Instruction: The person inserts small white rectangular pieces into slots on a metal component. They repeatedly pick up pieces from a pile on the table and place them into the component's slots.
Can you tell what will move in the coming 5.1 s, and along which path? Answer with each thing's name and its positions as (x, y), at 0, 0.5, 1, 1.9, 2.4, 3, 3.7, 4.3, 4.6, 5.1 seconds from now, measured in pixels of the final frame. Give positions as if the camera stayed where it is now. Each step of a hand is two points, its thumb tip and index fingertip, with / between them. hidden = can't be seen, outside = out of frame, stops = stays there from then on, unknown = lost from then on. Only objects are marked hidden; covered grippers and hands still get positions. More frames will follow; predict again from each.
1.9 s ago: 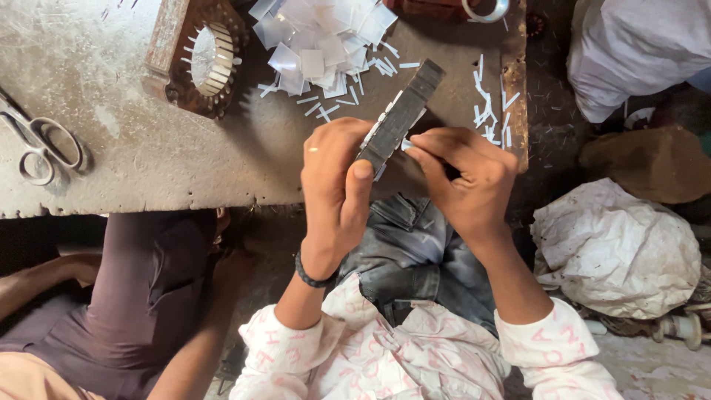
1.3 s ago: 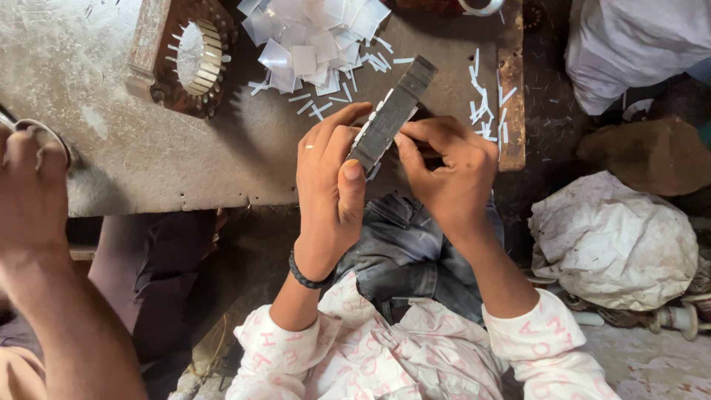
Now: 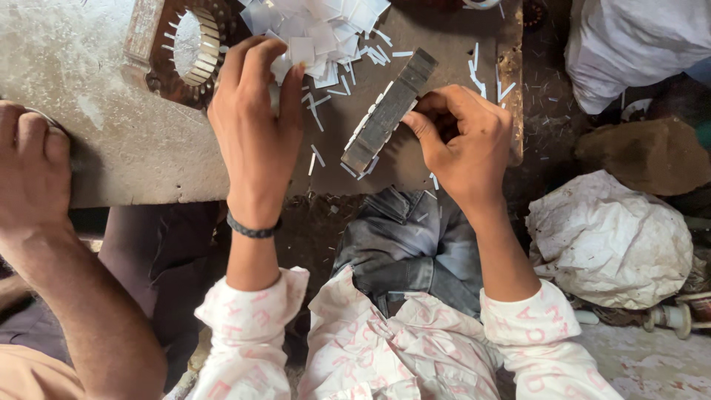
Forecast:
grey laminated metal stator core: (388, 111) (388, 111) (388, 111) (388, 111) (388, 111) (388, 111) (398, 85) (402, 82) (388, 103) (383, 104)
small white insulation piece: (301, 51) (293, 50) (277, 27) (417, 199) (403, 221) (406, 130) (410, 111) hidden hidden hidden
left hand: (296, 65)/(279, 42) (300, 54)/(288, 34) (283, 27)/(283, 19) (408, 211)/(404, 202) (394, 223)/(397, 223) (330, 167)/(329, 131) (376, 121)/(364, 132) (374, 119)/(367, 129) (361, 151)/(350, 113) (315, 135)/(284, 101)
right hand: (402, 111)/(423, 107) (405, 103)/(424, 106) (404, 102)/(422, 105) (423, 198)/(436, 173) (418, 213)/(416, 213) (418, 131)/(424, 123) (407, 116)/(417, 98) (411, 93)/(432, 88) (409, 89)/(432, 76) (419, 79)/(442, 55)

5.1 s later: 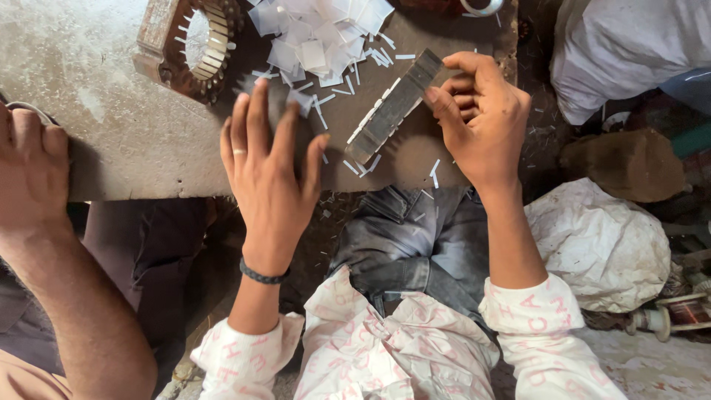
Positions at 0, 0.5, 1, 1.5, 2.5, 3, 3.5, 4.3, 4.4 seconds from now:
grey laminated metal stator core: (393, 107) (393, 107) (393, 107) (393, 107) (393, 107) (395, 104) (394, 121) stops
small white insulation piece: (291, 100) (333, 178) (406, 207) (414, 211) (400, 219) (414, 150) (397, 145) (398, 153) hidden
left hand: (322, 137)/(293, 103) (337, 196)/(329, 189) (402, 220)/(396, 207) (408, 219)/(406, 207) (393, 220)/(394, 219) (387, 145)/(369, 136) (401, 136)/(381, 111) (407, 149)/(386, 116) (408, 150)/(387, 118)
right hand: (425, 86)/(447, 64) (448, 109)/(461, 103) (410, 210)/(424, 185) (419, 202)/(427, 199) (423, 212)/(412, 207) (423, 152)/(431, 143) (405, 149)/(409, 139) (403, 149)/(417, 136) (403, 136)/(420, 126)

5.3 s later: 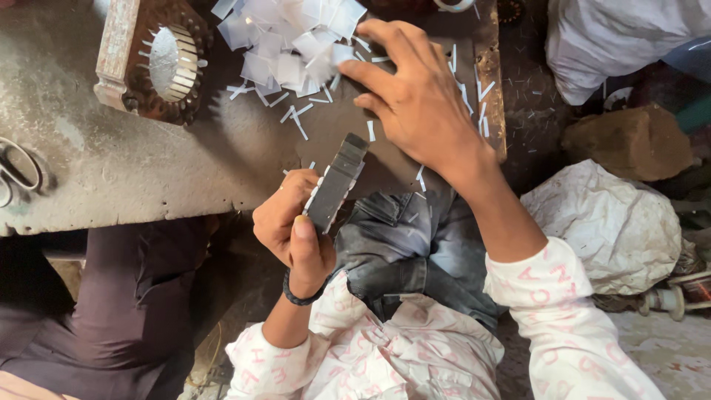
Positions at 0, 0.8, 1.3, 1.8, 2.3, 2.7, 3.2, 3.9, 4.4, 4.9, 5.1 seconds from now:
grey laminated metal stator core: (336, 184) (367, 189) (363, 142) (360, 138) (360, 138) (360, 138) (360, 138) (371, 126) (375, 129) (385, 120) (384, 118)
small white insulation piece: hidden (344, 69) (363, 48) (446, 226) (431, 216) (417, 236) (409, 212) (401, 168) (387, 156) (394, 154) (397, 153)
left hand: (306, 220)/(326, 199) (329, 224)/(341, 204) (328, 174)/(343, 165) (433, 252)/(412, 212) (423, 225)/(420, 208) (400, 239)/(411, 234) (357, 227)/(353, 220) (352, 164)/(338, 151) (383, 129)/(360, 129) (406, 124)/(383, 123) (407, 118)/(385, 115)
right hand: (356, 102)/(344, 65) (347, 88)/(347, 58) (367, 48)/(371, 35) (456, 214)/(466, 182) (441, 209)/(448, 207) (437, 229)/(425, 224) (422, 207)/(421, 201) (405, 172)/(417, 163) (396, 155)/(398, 143) (400, 148)/(404, 132) (394, 159)/(401, 137)

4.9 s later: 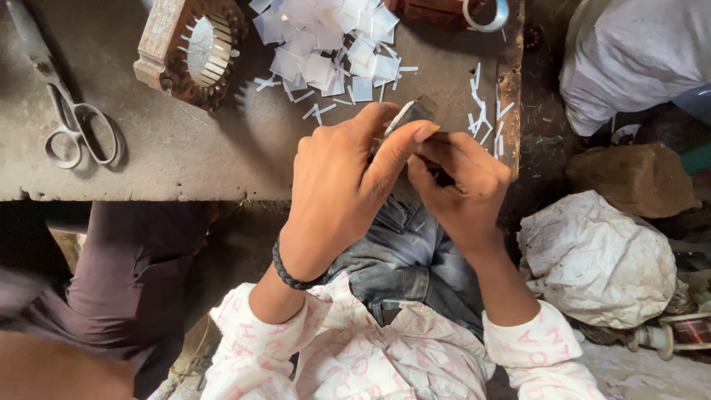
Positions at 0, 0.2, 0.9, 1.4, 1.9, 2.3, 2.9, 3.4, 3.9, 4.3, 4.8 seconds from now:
grey laminated metal stator core: (404, 124) (404, 123) (403, 119) (381, 160) (385, 131) (373, 143) (373, 143) (373, 143) (384, 134) stops
small white insulation piece: hidden hidden (385, 69) (385, 69) (388, 66) (453, 115) (472, 219) (450, 222) (408, 161) (397, 147) (396, 153)
left hand: (425, 130)/(401, 127) (428, 124)/(405, 120) (429, 123)/(401, 121) (383, 153)/(355, 187) (392, 108)/(362, 151) (402, 232)/(405, 237) (451, 226)/(452, 214) (434, 224)/(435, 221) (349, 126)/(359, 145) (338, 127)/(361, 135) (344, 128)/(374, 125)
right hand: (414, 153)/(419, 138) (407, 164)/(417, 143) (416, 133)/(437, 134) (418, 130)/(420, 116) (384, 74)/(403, 57) (463, 103)/(468, 96) (482, 212)/(484, 213) (463, 217)/(454, 213) (413, 166)/(418, 160) (398, 155)/(403, 144) (390, 160)/(406, 143)

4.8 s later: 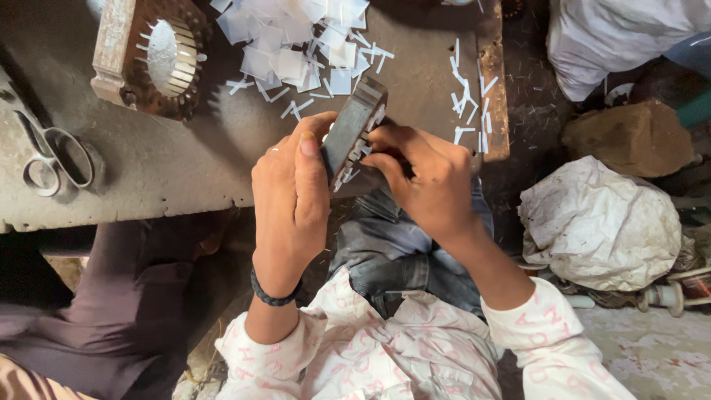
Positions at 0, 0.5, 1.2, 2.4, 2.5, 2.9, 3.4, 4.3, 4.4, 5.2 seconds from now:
grey laminated metal stator core: (352, 131) (352, 149) (352, 141) (348, 140) (348, 140) (348, 140) (372, 105) (374, 97) (372, 101) (366, 94)
small white insulation piece: (340, 81) (340, 81) (411, 140) (392, 225) (384, 226) (391, 173) (381, 127) (378, 128) (373, 131) hidden
left hand: (306, 131)/(341, 122) (315, 171)/(330, 165) (306, 163)/(328, 169) (381, 229)/(387, 220) (376, 228)/(383, 221) (303, 216)/(300, 186) (355, 150)/(353, 112) (361, 131)/(357, 111) (361, 131)/(357, 111) (337, 125)/(351, 103)
right hand: (366, 154)/(379, 136) (400, 110)/(413, 98) (402, 195)/(417, 157) (411, 217)/(398, 212) (405, 224)/(391, 215) (404, 167)/(403, 159) (391, 133)/(392, 120) (385, 134)/(391, 122) (385, 135)/(390, 123) (381, 141)/(381, 120)

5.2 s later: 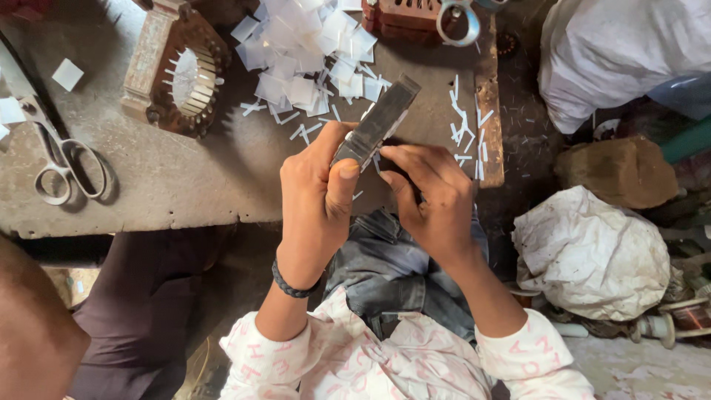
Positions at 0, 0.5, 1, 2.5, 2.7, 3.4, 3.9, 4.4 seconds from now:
grey laminated metal stator core: (377, 126) (363, 155) (356, 164) stops
small white insulation piece: hidden hidden hidden (354, 63) (358, 70) (417, 130) (428, 232) (405, 243)
left hand: (356, 157)/(364, 133) (326, 207)/(351, 157) (315, 217)/(340, 172) (258, 185)/(314, 177) (252, 185)/(311, 175) (311, 249)/(324, 253) (420, 244)/(418, 231) (398, 248)/(406, 248)
right hand: (389, 168)/(389, 149) (414, 154)/(408, 140) (372, 115)/(356, 83) (358, 66)/(362, 56) (351, 77)/(369, 67) (426, 130)/(422, 122) (433, 224)/(439, 222) (428, 245)/(417, 232)

